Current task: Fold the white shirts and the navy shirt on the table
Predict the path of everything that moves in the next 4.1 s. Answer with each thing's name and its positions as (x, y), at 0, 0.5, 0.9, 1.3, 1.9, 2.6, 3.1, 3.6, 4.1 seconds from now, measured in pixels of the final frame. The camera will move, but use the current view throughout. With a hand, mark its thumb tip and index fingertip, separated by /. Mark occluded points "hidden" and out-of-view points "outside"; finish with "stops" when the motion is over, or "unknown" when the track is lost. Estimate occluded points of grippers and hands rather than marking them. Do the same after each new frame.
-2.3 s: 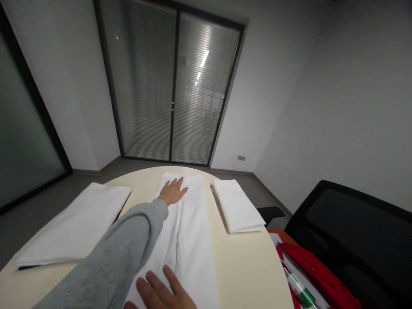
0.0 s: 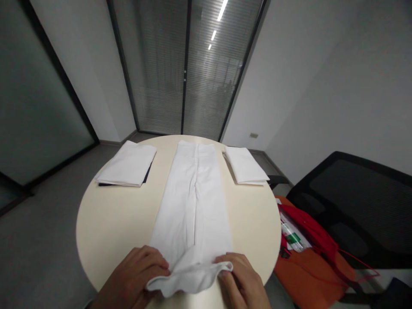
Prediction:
white shirt: (194, 202) (195, 201) (192, 201) (192, 203) (190, 217) (193, 228) (191, 199) (190, 188) (191, 189)
left hand: (161, 283)/(170, 277) (158, 262)/(162, 259) (158, 254)/(167, 242) outside/(178, 274) outside/(154, 308) (152, 269)/(157, 247) (177, 165)/(178, 162) (174, 157)/(172, 152) (174, 156)/(173, 154)
right hand: (224, 271)/(216, 267) (219, 265)/(220, 270) (218, 272)/(204, 262) outside/(203, 271) outside/(213, 286) (227, 270)/(225, 270) (215, 172)/(212, 173) (208, 167)/(208, 164) (211, 165)/(210, 162)

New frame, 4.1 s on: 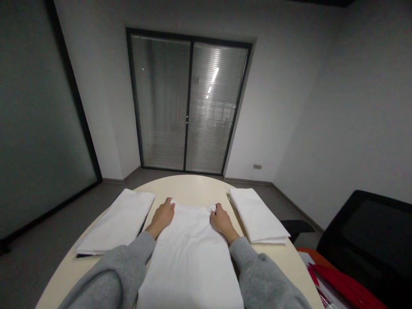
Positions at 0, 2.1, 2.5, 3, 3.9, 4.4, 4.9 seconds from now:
white shirt: (191, 251) (189, 240) (190, 247) (191, 248) (191, 272) (190, 278) (187, 274)
left hand: (173, 204)/(172, 201) (199, 259)/(208, 238) (189, 223)/(187, 210) (182, 209)/(178, 200) (175, 213)/(171, 208) (178, 214)/(173, 214) (178, 223)/(175, 201)
right hand: (215, 214)/(214, 210) (183, 242)/(185, 224) (187, 261)/(194, 238) (197, 282)/(202, 251) (203, 221)/(206, 213) (205, 220)/(214, 219) (211, 228)/(211, 218)

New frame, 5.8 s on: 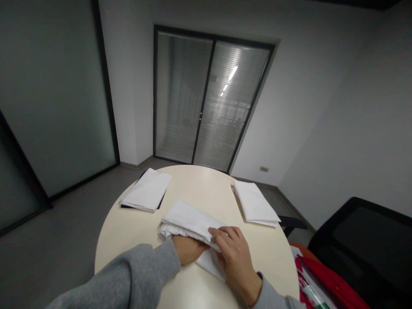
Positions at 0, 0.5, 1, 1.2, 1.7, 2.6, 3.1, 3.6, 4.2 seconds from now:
white shirt: (195, 228) (188, 238) (185, 237) (188, 239) (186, 246) (191, 244) (198, 246) (194, 253) (268, 184)
right hand: (220, 241)/(209, 240) (199, 271)/(196, 266) (188, 280)/(184, 271) (186, 282)/(181, 271) (194, 292)/(193, 285) (197, 233)/(198, 217) (205, 232)/(206, 222) (200, 241)/(198, 229) (272, 182)/(271, 179)

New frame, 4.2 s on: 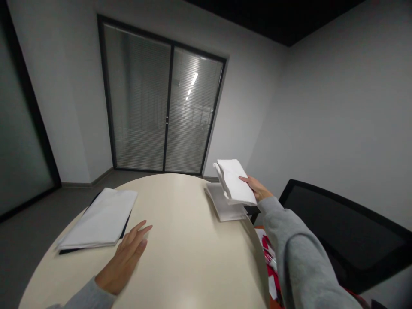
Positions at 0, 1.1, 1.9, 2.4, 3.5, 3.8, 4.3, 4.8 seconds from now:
white shirt: (234, 182) (222, 194) (228, 198) stops
white shirt: (102, 218) (102, 218) (106, 205) (173, 212) (167, 230) (167, 240) (172, 232) (172, 221)
left hand: (143, 240)/(152, 229) (145, 239)/(149, 228) (103, 216)/(101, 215) (151, 197)/(151, 197) (145, 205)/(143, 200) (140, 204)/(138, 196) (169, 227)/(169, 215) (160, 208)/(156, 198)
right hand: (237, 181)/(236, 178) (217, 186)/(219, 179) (175, 228)/(172, 222) (196, 208)/(192, 204) unknown

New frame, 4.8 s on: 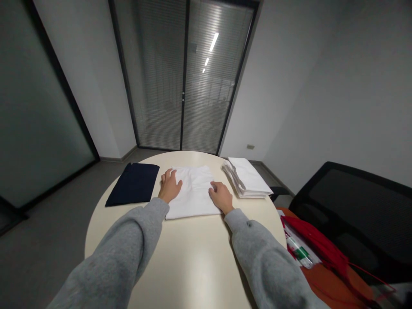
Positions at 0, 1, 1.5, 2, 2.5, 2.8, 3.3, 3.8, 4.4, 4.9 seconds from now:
white shirt: (192, 192) (191, 194) (191, 193) (191, 193) (193, 183) (198, 179) (189, 216) (195, 207) (192, 207) (192, 210)
left hand: (180, 181)/(177, 171) (178, 182)/(173, 172) (178, 182)/(173, 172) (178, 181)/(173, 172) (185, 158)/(181, 146) (183, 178)/(174, 148) (166, 213)/(184, 202) (199, 196)/(202, 185) (194, 182)/(194, 172) (186, 178)/(190, 168)
right hand: (212, 189)/(211, 183) (211, 190)/(212, 181) (211, 191)/(212, 181) (211, 191)/(213, 179) (210, 182)/(216, 166) (222, 184)/(226, 164) (233, 277)/(221, 248) unknown

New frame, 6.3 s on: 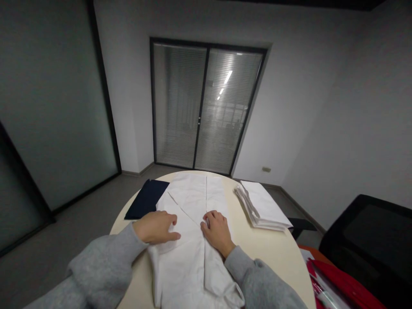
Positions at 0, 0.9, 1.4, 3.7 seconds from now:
white shirt: (192, 234) (200, 237) (206, 239) (207, 227)
left hand: (178, 237)/(175, 228) (211, 206)/(211, 204) (212, 208)/(213, 208) (192, 237)/(197, 221)
right hand: (204, 224)/(204, 220) (217, 220)/(213, 219) (237, 247)/(234, 229) (213, 292)/(216, 270)

